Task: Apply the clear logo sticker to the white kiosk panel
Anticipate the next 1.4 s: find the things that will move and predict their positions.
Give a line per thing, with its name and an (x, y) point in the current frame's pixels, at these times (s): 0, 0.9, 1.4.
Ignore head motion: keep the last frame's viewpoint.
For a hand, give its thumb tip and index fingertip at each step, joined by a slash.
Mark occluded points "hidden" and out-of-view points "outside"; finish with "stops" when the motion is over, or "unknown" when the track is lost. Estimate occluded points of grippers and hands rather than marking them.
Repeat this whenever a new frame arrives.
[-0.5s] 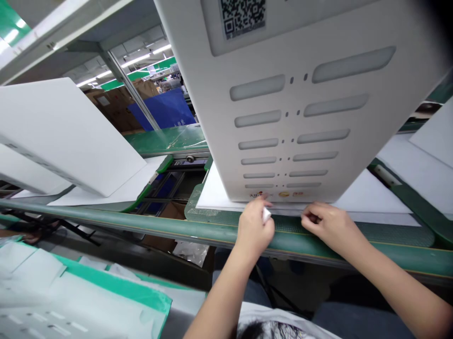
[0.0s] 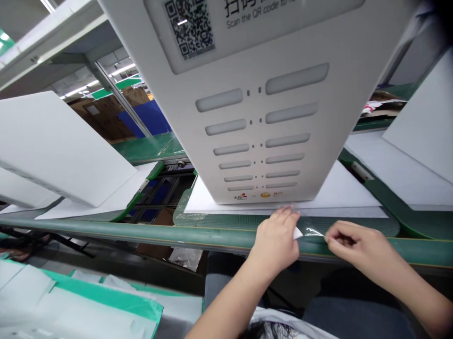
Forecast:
clear sticker film: (314, 233) (383, 277) (360, 262)
small white wad of cloth: (297, 233) (339, 275) (328, 299)
left hand: (291, 237)/(300, 214) (376, 287)/(363, 273) (388, 324)/(348, 292)

